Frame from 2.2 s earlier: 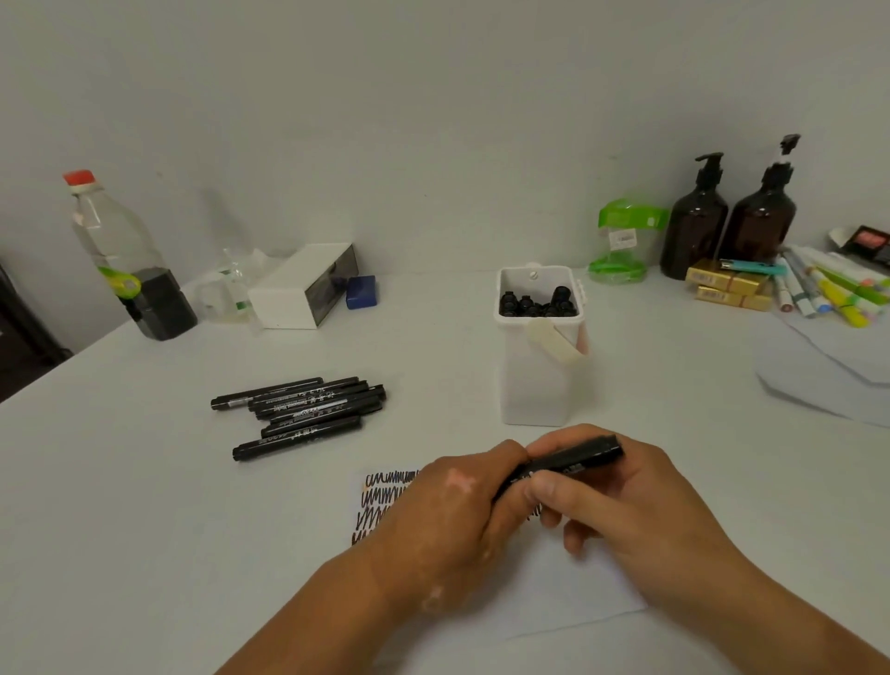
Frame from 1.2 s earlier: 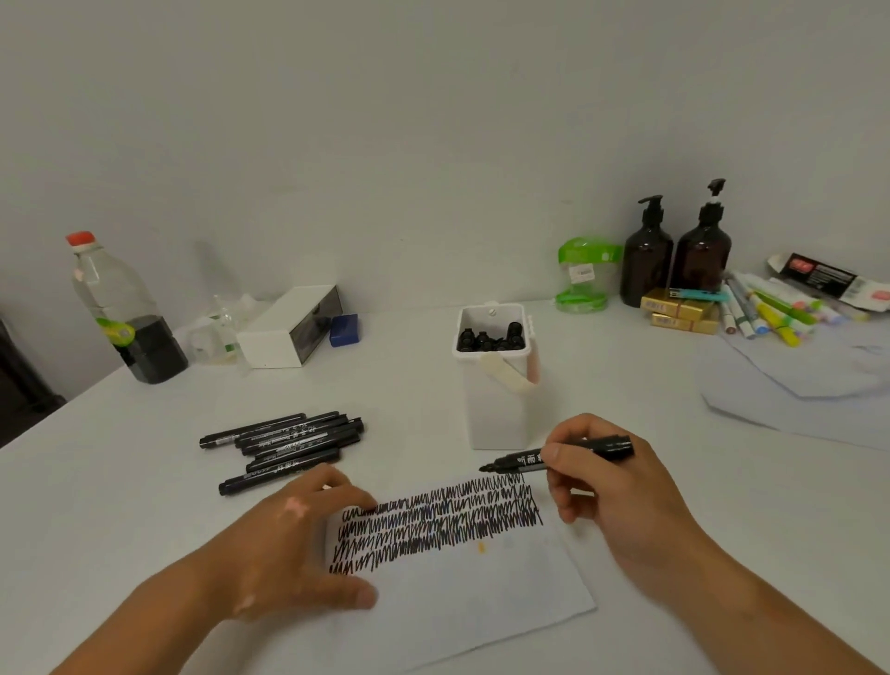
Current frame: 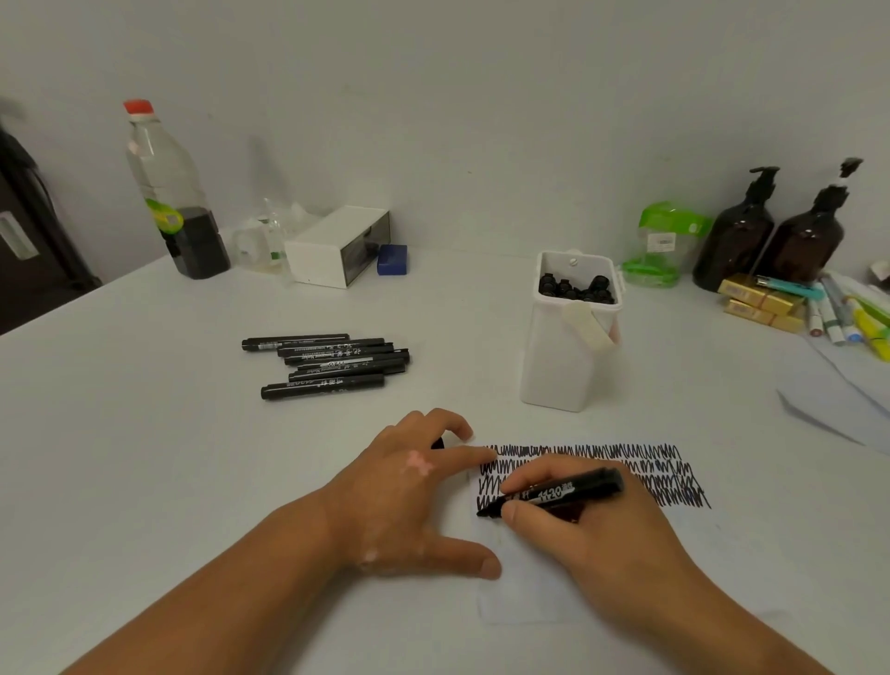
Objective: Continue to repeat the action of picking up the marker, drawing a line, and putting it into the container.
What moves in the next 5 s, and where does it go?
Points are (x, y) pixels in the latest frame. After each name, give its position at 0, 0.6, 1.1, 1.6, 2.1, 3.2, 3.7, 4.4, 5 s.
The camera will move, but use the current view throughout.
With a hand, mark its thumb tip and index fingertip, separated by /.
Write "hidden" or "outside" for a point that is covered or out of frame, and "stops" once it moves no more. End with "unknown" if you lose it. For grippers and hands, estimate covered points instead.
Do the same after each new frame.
black marker: (552, 493) (554, 491) (561, 488) (626, 438) (619, 431) (540, 459) (541, 459) (488, 436) (574, 414)
left hand: (499, 573)/(504, 447) (500, 575)/(505, 447) (501, 575)/(502, 448) (456, 458)/(474, 403) (458, 445)/(462, 418) (488, 425)/(470, 457) (486, 423)/(464, 458) (491, 423)/(507, 419) (471, 430)/(496, 431)
right hand: (503, 506)/(502, 497) (507, 505)/(508, 492) (517, 505)/(516, 492) (572, 442)/(583, 445) (613, 423)/(605, 433) (535, 467)/(548, 461) (532, 463)/(551, 455) (502, 491)/(504, 482) (611, 419)/(619, 390)

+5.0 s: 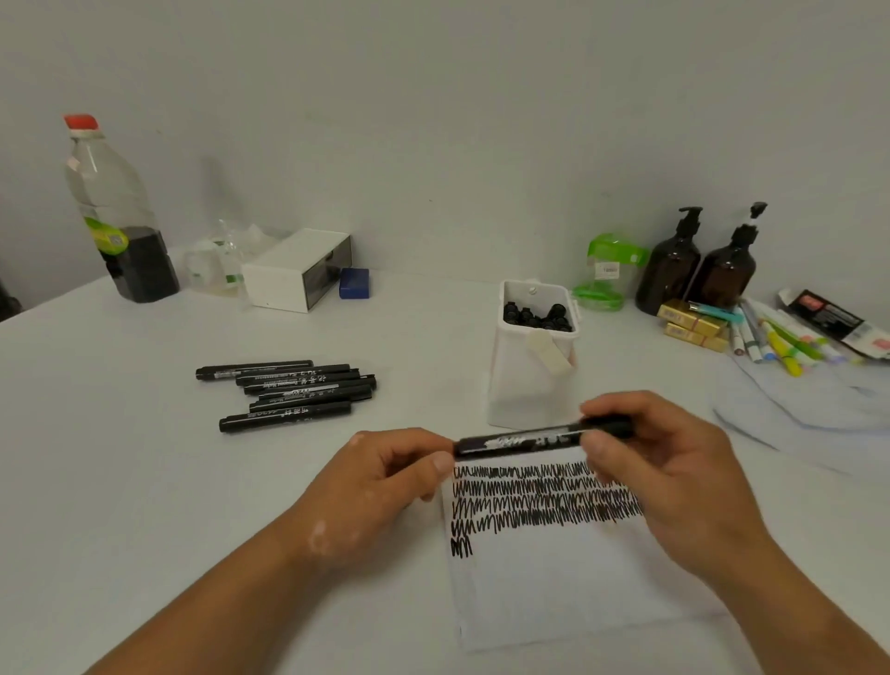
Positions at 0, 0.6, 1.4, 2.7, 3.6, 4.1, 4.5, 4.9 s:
black marker: (542, 438) (564, 270) (549, 314) hidden hidden hidden hidden hidden
black marker: (285, 416) (285, 416) (285, 416) (290, 415) (460, 437) (512, 461) (545, 463) (575, 478)
left hand: (446, 458)/(468, 456) (414, 431)/(417, 433) (417, 429)/(422, 432) (292, 424)/(292, 408) (472, 419)/(485, 398) (480, 460)/(483, 416) (527, 476)/(539, 474) (561, 489)/(546, 496)
right hand: (576, 441)/(582, 414) (568, 239)/(566, 228) (540, 288)/(549, 294) (543, 519)/(550, 484) (556, 518)/(547, 471) (552, 480)/(555, 461) (544, 477)/(550, 446) (557, 483)/(537, 463)

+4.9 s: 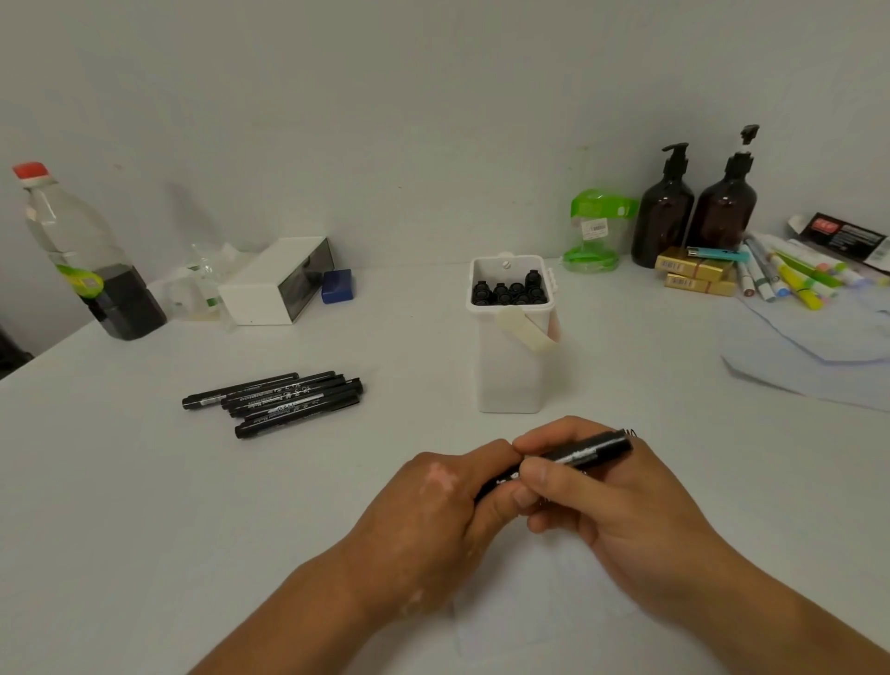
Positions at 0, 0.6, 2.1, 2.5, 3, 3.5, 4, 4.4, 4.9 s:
black marker: (559, 462) (579, 459) (540, 500) (577, 463) (597, 431) (580, 430) (532, 453) (540, 456) (521, 442)
left hand: (540, 478)/(532, 485) (453, 476)/(474, 461) (473, 494)/(476, 460) (467, 487)/(472, 448) (462, 468)/(453, 411) (471, 467)/(481, 436) (459, 453)/(465, 456) (479, 449)/(471, 468) (480, 452)/(476, 421)
right hand: (531, 473)/(514, 452) (539, 473)/(517, 469) (496, 524)/(490, 512) (527, 489)/(528, 476) (596, 413)/(589, 429) (584, 420)/(571, 422) (560, 463)/(544, 444) (545, 464)/(552, 457) (544, 456)/(533, 447)

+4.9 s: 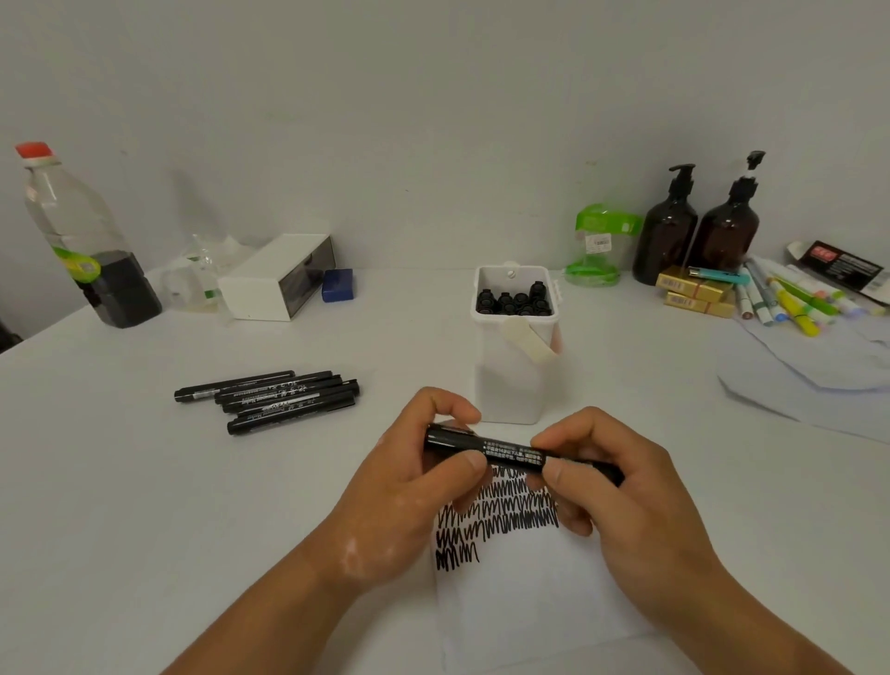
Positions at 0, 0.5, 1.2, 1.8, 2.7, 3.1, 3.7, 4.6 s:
black marker: (523, 455) (478, 434) (654, 270) (526, 252) (532, 289) hidden hidden hidden
black marker: (292, 413) (292, 413) (292, 413) (292, 413) (292, 413) (292, 413) (295, 412) (340, 412)
left hand: (480, 463)/(476, 431) (478, 442)/(487, 431) (419, 418)/(428, 413) (417, 411)/(423, 411) (417, 413)/(422, 413) (412, 414)/(419, 414) (335, 417)/(338, 401) (356, 408)/(358, 386)
right hand: (545, 470)/(534, 461) (532, 477)/(533, 458) (752, 229)/(743, 225) (520, 219)/(524, 221) (532, 238)/(537, 255) (563, 413)/(574, 410) (536, 516)/(542, 468) (536, 515)/(541, 476)

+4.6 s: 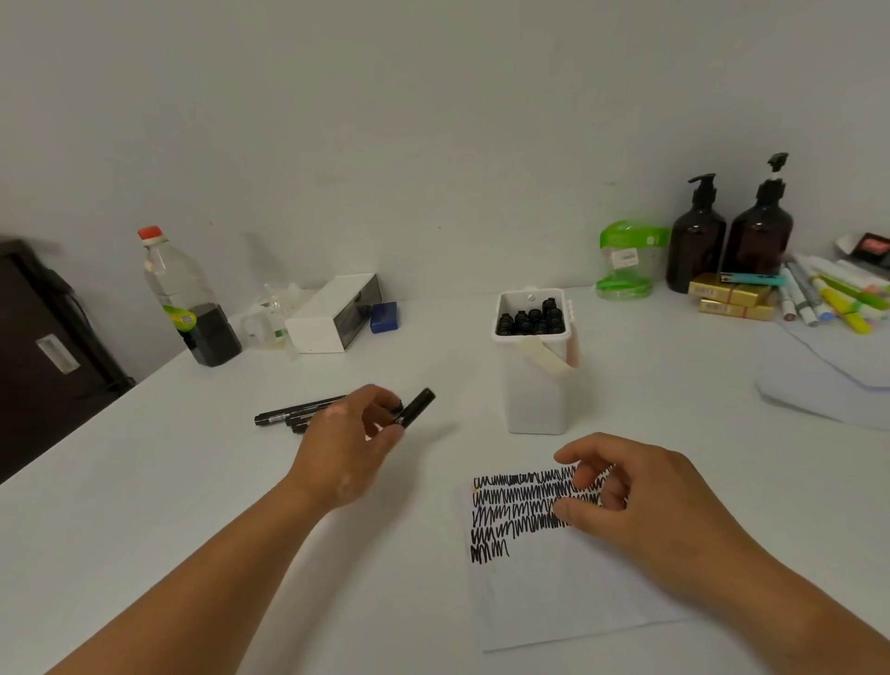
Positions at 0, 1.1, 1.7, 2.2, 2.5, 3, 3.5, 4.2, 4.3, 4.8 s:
black marker: (388, 429) (542, 473) (573, 467) (561, 501) (558, 505) (563, 502) (565, 500) (607, 444) (605, 439) (578, 448)
left hand: (399, 424)/(400, 404) (539, 489)/(531, 496) (540, 483)/(549, 475) (517, 514)/(509, 484) (517, 513)/(509, 482) (516, 515)/(508, 481) (516, 515)/(508, 479) (453, 464)/(475, 418) (478, 468)/(473, 416) (503, 477)/(507, 450)
right hand: (557, 513)/(558, 477) (537, 485)/(540, 474) (553, 469)/(572, 477) (528, 523)/(530, 514) (524, 526)/(524, 519) (528, 522)/(534, 520) (538, 520)/(538, 514) (571, 459)/(587, 454) (577, 455)/(583, 441) (591, 447)/(588, 450)

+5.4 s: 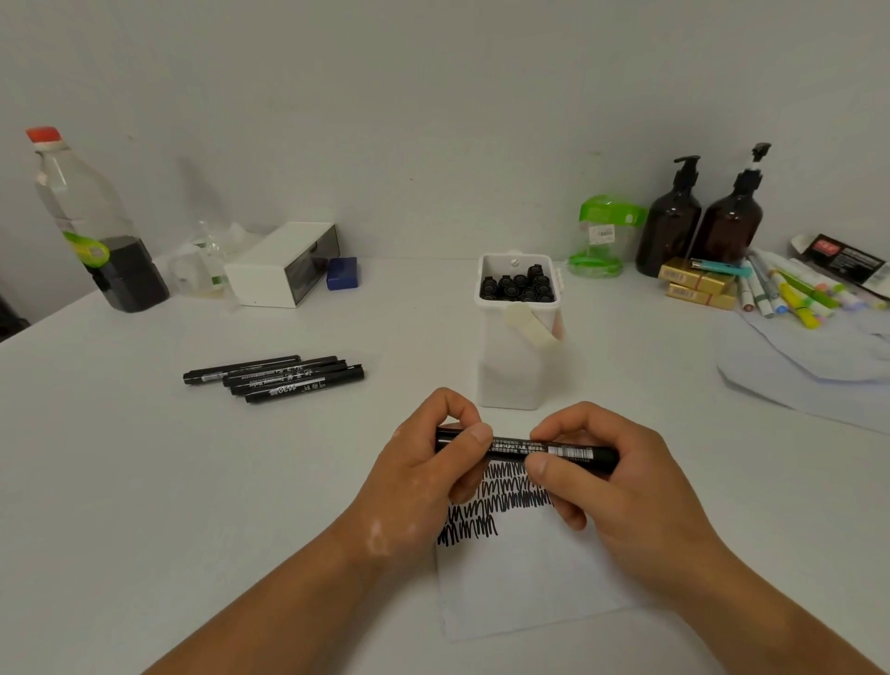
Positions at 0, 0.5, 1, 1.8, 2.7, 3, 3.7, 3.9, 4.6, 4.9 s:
black marker: (527, 448) (525, 449) (529, 444) (489, 442) (587, 167) (523, 232) (520, 277) (520, 276) hidden hidden
left hand: (487, 426)/(475, 442) (480, 411)/(463, 445) (493, 454)/(473, 439) (503, 454)/(508, 436) (413, 394)/(420, 390) (406, 390)/(415, 387) (409, 389)/(417, 387) (407, 388)/(416, 387) (429, 411)/(431, 410) (407, 397)/(413, 401)
right hand: (520, 459)/(535, 448) (517, 458)/(537, 453) (541, 451)/(537, 445) (538, 445)/(532, 416) (610, 131)/(622, 122) (523, 195)/(530, 190) (530, 248)/(521, 259) (539, 234)/(533, 243) (552, 467)/(552, 448) (542, 478)/(545, 453)

